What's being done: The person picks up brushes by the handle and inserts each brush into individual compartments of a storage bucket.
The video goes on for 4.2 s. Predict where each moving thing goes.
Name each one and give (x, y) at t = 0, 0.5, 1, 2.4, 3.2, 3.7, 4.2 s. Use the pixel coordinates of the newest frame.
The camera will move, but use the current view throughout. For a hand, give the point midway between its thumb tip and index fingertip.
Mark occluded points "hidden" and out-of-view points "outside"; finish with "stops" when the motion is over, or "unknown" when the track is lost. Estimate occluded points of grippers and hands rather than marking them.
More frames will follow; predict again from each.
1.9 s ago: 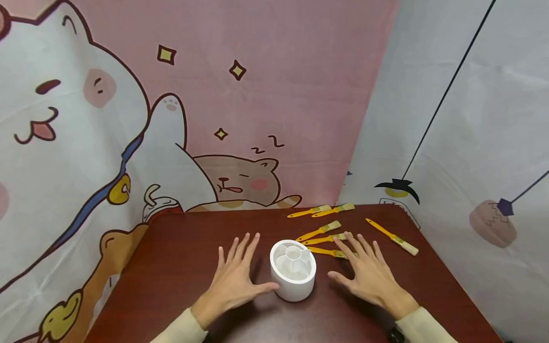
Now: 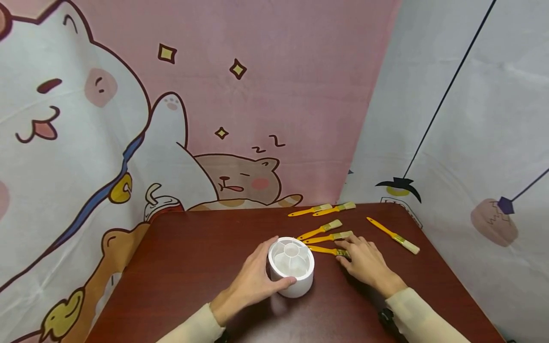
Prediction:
white round storage bucket with compartments: (291, 266) (283, 259) (274, 257) stops
left hand: (293, 258) (284, 253) (276, 250) stops

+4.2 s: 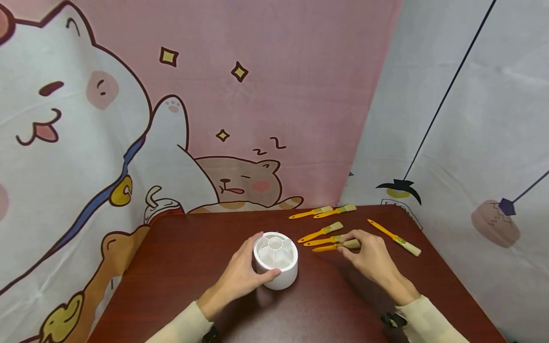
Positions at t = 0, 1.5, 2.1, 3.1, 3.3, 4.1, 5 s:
yellow-handled paintbrush: (336, 246) (332, 241) (329, 241) (326, 240) (323, 241) (309, 247) (299, 249)
right hand: (347, 247) (341, 242) (339, 242) (335, 243) (332, 245) (317, 248) (308, 252)

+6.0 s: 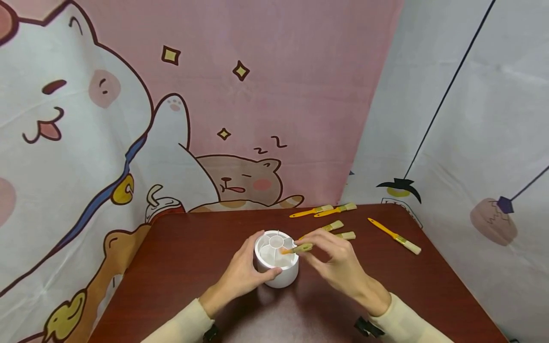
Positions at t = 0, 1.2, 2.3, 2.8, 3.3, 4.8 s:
yellow-handled paintbrush: (294, 250) (292, 255) (286, 257) (283, 258) (279, 259) (265, 251)
right hand: (303, 250) (299, 254) (293, 259) (291, 260) (288, 263) (301, 259)

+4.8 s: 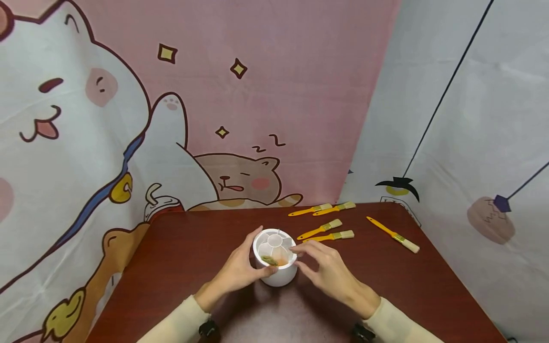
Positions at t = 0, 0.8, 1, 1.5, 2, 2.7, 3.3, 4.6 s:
left hand: (275, 248) (266, 248) (265, 247) (263, 247) (267, 253) (272, 252) stops
right hand: (299, 258) (321, 243) (327, 241) (338, 238) stops

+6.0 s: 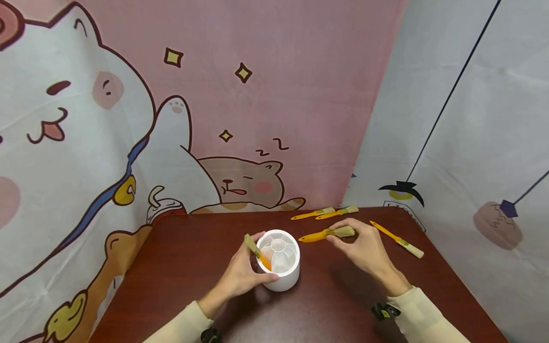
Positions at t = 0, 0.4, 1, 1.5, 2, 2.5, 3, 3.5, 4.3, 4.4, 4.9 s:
yellow-handled paintbrush: (330, 232) (327, 234) (324, 235) (320, 237) (314, 239) (306, 240) (299, 242) (291, 243) (285, 249) (285, 250) (282, 256)
right hand: (336, 235) (333, 235) (330, 237) (326, 238) (322, 244) (314, 245) (307, 246) (298, 249) (292, 254) (291, 254) (289, 260)

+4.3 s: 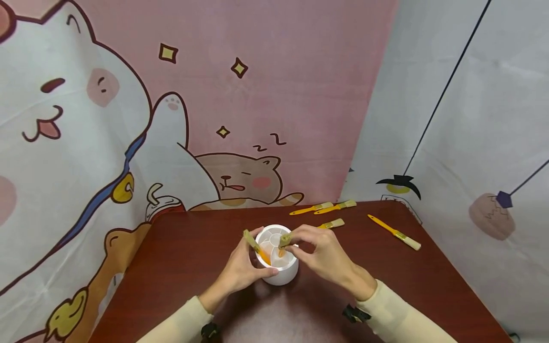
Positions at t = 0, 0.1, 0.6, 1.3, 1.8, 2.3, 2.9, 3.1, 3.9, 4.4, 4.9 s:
yellow-handled paintbrush: (284, 244) (283, 245) (280, 250) (280, 256) (279, 258) (279, 261) (278, 263) (277, 263) (267, 262) stops
right hand: (290, 248) (290, 248) (288, 254) (287, 258) (287, 261) (286, 264) (284, 267) (284, 266) (286, 262) (294, 255) (305, 249)

